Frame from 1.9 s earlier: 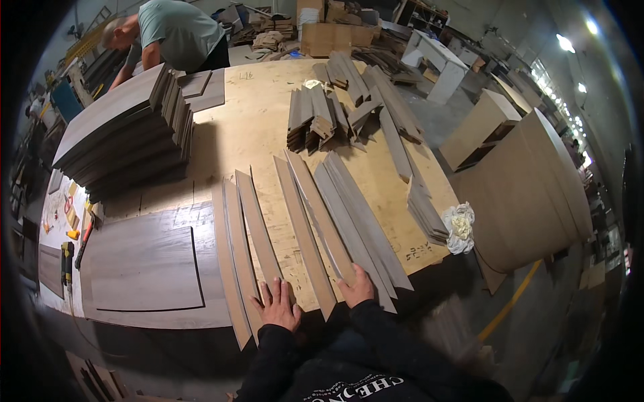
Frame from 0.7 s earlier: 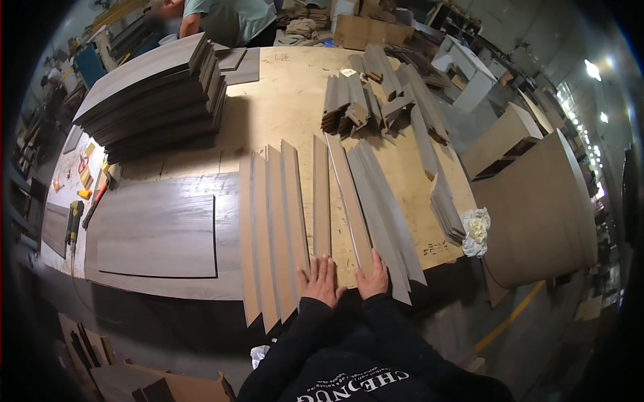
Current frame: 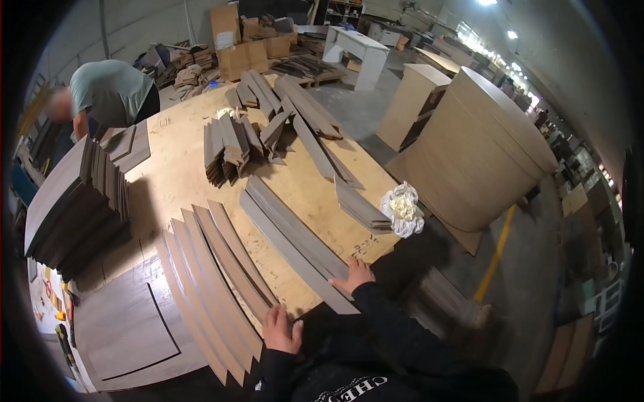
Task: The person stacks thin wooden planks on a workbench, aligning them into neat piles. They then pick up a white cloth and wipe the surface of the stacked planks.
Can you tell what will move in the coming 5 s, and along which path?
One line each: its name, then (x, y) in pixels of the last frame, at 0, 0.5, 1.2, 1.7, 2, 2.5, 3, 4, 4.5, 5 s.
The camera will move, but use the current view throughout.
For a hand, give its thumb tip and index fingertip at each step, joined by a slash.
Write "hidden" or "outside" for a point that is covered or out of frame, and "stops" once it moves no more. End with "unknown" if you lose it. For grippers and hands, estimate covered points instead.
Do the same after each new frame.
long tan mitered plank: (232, 263) (234, 268) (231, 275) (241, 275) stops
long tan mitered plank: (241, 258) (234, 266) (246, 270) (247, 271) stops
long gray mitered plank: (291, 253) (291, 253) (291, 253) (291, 253) (295, 235) (299, 220) (301, 213) (308, 217) stops
long gray mitered plank: (300, 233) (295, 234) (297, 238) (302, 238) (316, 225) (334, 181) stops
stack of short gray planks: (360, 208) (360, 208) (360, 208) (360, 208) (360, 208) (338, 204) (339, 214) (356, 214) (356, 214) (343, 217)
short tan mitered plank: hidden hidden hidden hidden hidden hidden hidden (269, 257) (262, 250) (287, 262)
short tan mitered plank: hidden hidden hidden hidden hidden hidden hidden (280, 246) (276, 247) (295, 250)
short tan mitered plank: hidden hidden hidden hidden hidden hidden hidden hidden (286, 232) (307, 237)
left hand: (300, 325)/(283, 308) (282, 347)/(260, 330) (284, 332)/(273, 321) (315, 304)/(284, 295) (338, 279)/(310, 264) (344, 255)/(316, 238) (344, 243)/(318, 236) (280, 282)/(263, 275) (295, 266)/(275, 257) (347, 264)/(324, 258)
right hand: (333, 279)/(346, 258) (336, 292)/(339, 267) (349, 291)/(349, 265) (342, 291)/(347, 266) (352, 279)/(359, 254) (350, 223)/(350, 195) (342, 222)/(332, 213) (297, 265)/(290, 242) (303, 261)/(290, 242) (346, 242)/(355, 216)

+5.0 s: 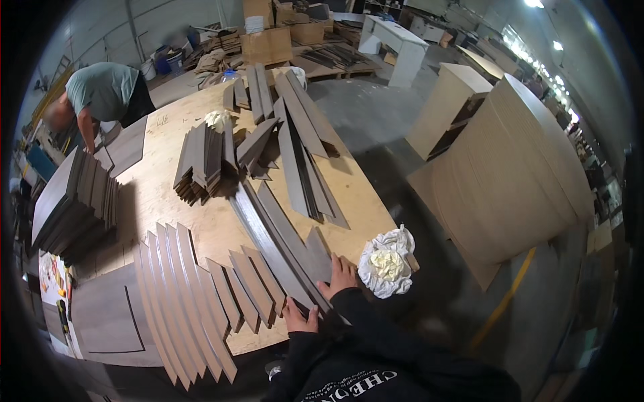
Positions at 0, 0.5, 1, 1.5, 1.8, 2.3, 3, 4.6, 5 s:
long gray mitered plank: (274, 251) (276, 252) (288, 246) (298, 254) stops
long gray mitered plank: (290, 236) (295, 240) (305, 241) stops
stack of short gray planks: (319, 256) (326, 266) (333, 276) (335, 239) (315, 215) (329, 227) stops
short tan mitered plank: (243, 298) (243, 298) (243, 298) (225, 289) (232, 281) (230, 289) (220, 263) stops
short tan mitered plank: (253, 287) (253, 287) (253, 287) (241, 289) (246, 277) (242, 279) (240, 282) (235, 260) (235, 260)
short tan mitered plank: (265, 280) (265, 280) (265, 280) (265, 280) (265, 280) (253, 275) (254, 271) (249, 257) (249, 257)
short tan mitered plank: hidden hidden hidden (271, 286) (271, 286) (264, 270) (263, 255) stops
short tan mitered plank: hidden hidden hidden hidden hidden hidden (342, 207) (344, 203) (298, 220)
left hand: (313, 308)/(289, 296) (317, 311)/(293, 296) (335, 310)/(313, 293) (272, 312)/(246, 305) (283, 301)/(248, 292) (281, 290)/(257, 282) (288, 306)/(265, 290) (293, 368)/(283, 361) (293, 371)/(283, 364)
right hand: (318, 284)/(336, 255) (329, 301)/(332, 279) (348, 305)/(351, 280) (335, 255)/(345, 228) (319, 238)/(328, 212) (276, 280)/(281, 257) (340, 221)/(352, 204) (345, 214)/(349, 201) (308, 239)/(296, 217)

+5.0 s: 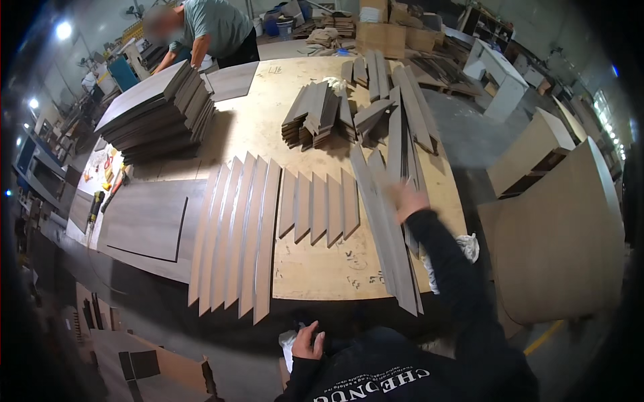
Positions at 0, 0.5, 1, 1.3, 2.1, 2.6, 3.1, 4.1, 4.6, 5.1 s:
white cloth rag: (465, 249) (465, 249) (465, 249) (467, 260) (453, 262) stops
cream-colored glue bag: (458, 261) (458, 261) (448, 260) (461, 260) (419, 258) (338, 248) (273, 237) (323, 200) (340, 213) (339, 218)
short tan mitered plank: (350, 203) (350, 203) (350, 203) (350, 203) (350, 203) (350, 203) (350, 203) (355, 188) (368, 179) (374, 178)
short tan mitered plank: (395, 193) (313, 255) (321, 260) stops
left hand: (324, 334)/(318, 323) (303, 321)/(303, 319) (391, 275)/(388, 274) (440, 268)/(434, 243) (401, 249)/(403, 230) (355, 260)/(336, 228) (268, 235)/(281, 227) (307, 191)/(326, 199) (338, 215)/(334, 211) (339, 215)/(334, 219)
right hand: (397, 213)/(395, 190) (333, 278)/(330, 257) (449, 268)/(456, 254) (463, 263)/(464, 252) (467, 280)/(439, 246) (344, 320)/(358, 259) (365, 244)/(359, 234) (360, 186)/(358, 174) (364, 179)/(365, 168) (364, 180)/(365, 170)

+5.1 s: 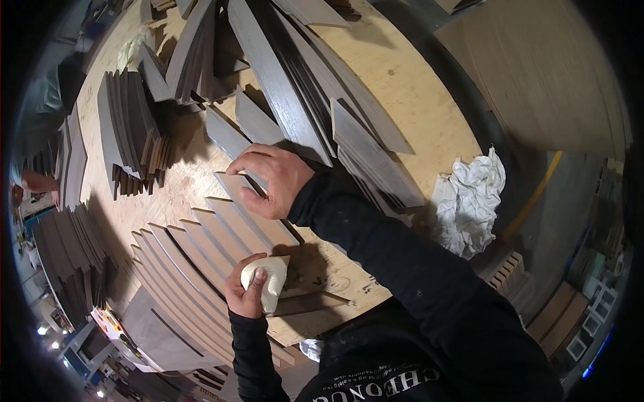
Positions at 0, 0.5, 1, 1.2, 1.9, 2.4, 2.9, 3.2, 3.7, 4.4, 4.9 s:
white cloth rag: (469, 205) (469, 205) (469, 205) (469, 205) (465, 204) (464, 197) (466, 190) (465, 190) (455, 191) (453, 199) (468, 211)
cream-colored glue bag: (266, 280) (259, 276) (253, 304) (267, 304) (393, 256) (457, 236) (452, 240) (452, 245) (447, 254) (427, 259) (459, 271)
short tan mitered plank: (257, 208) (257, 208) (239, 234) (239, 234) hidden hidden hidden hidden hidden hidden hidden
left hand: (264, 269)/(264, 258) (247, 264)/(255, 254) (220, 287)/(253, 278) (229, 285)/(272, 279) (389, 237)/(396, 227) (468, 222)/(463, 217) (465, 227)/(460, 220) (462, 235)/(456, 226) (452, 241)/(447, 236) (426, 235)/(432, 235) (450, 269)/(467, 254)
right hand: (250, 189)/(238, 171) (248, 188)/(238, 171) (252, 255)/(243, 239) (293, 297)/(283, 275) (479, 216)/(485, 209) (483, 216)/(474, 214) (466, 235)/(467, 222) (468, 232)/(469, 225) (466, 227)/(465, 220) (464, 244)/(466, 232) (480, 256)/(479, 242)

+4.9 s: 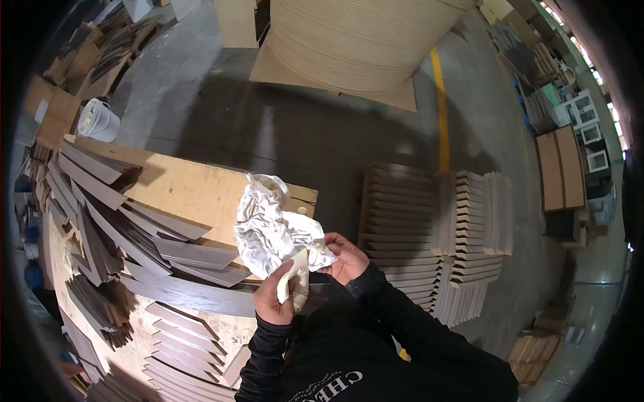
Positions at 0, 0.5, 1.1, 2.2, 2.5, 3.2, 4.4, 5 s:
white cloth rag: (276, 229) (277, 230) (276, 229) (273, 229) (272, 229) (276, 223) (271, 213) (268, 205)
cream-colored glue bag: (297, 278) (303, 275) (306, 288) (303, 277) (299, 278) (283, 303) (268, 319) (279, 354)
left hand: (289, 281)/(288, 263) (309, 293)/(308, 266) (302, 306)/(309, 284) (297, 296)/(306, 273) (295, 302)/(303, 274) (275, 302)/(272, 288) (259, 321)/(256, 307) (266, 355)/(263, 344)
right hand: (330, 246)/(322, 236) (320, 255)/(310, 255) (323, 226)/(313, 231) (314, 250)/(318, 249) (314, 245)/(316, 245) (319, 221)/(316, 220) (306, 218)/(303, 212) (302, 201)/(307, 193)

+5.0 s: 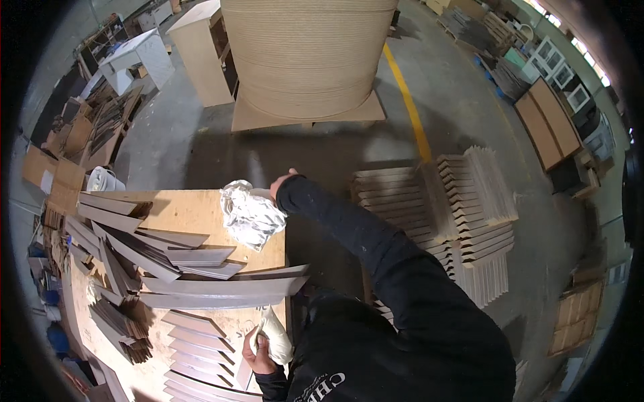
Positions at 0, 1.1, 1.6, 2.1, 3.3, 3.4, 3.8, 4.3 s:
white cloth rag: (252, 215) (246, 225) (247, 220) (239, 209) (240, 206) (241, 211) (247, 209) (256, 207)
cream-colored glue bag: (274, 336) (278, 339) (277, 337) (274, 335) (263, 334) (269, 334) (254, 329) outside
left hand: (260, 336)/(259, 328) (263, 339)/(261, 329) (262, 335)/(259, 327) (258, 335)/(259, 328) (251, 335)/(246, 327) (256, 335)/(250, 327) (244, 335)/(238, 324) outside/(230, 389)
right hand: (277, 205)/(280, 200) (237, 229)/(246, 204) (251, 218)/(250, 209) (249, 186)/(248, 188) (268, 219)/(257, 207) (266, 221)/(255, 213) (250, 206)/(241, 201) (198, 176)/(185, 169)

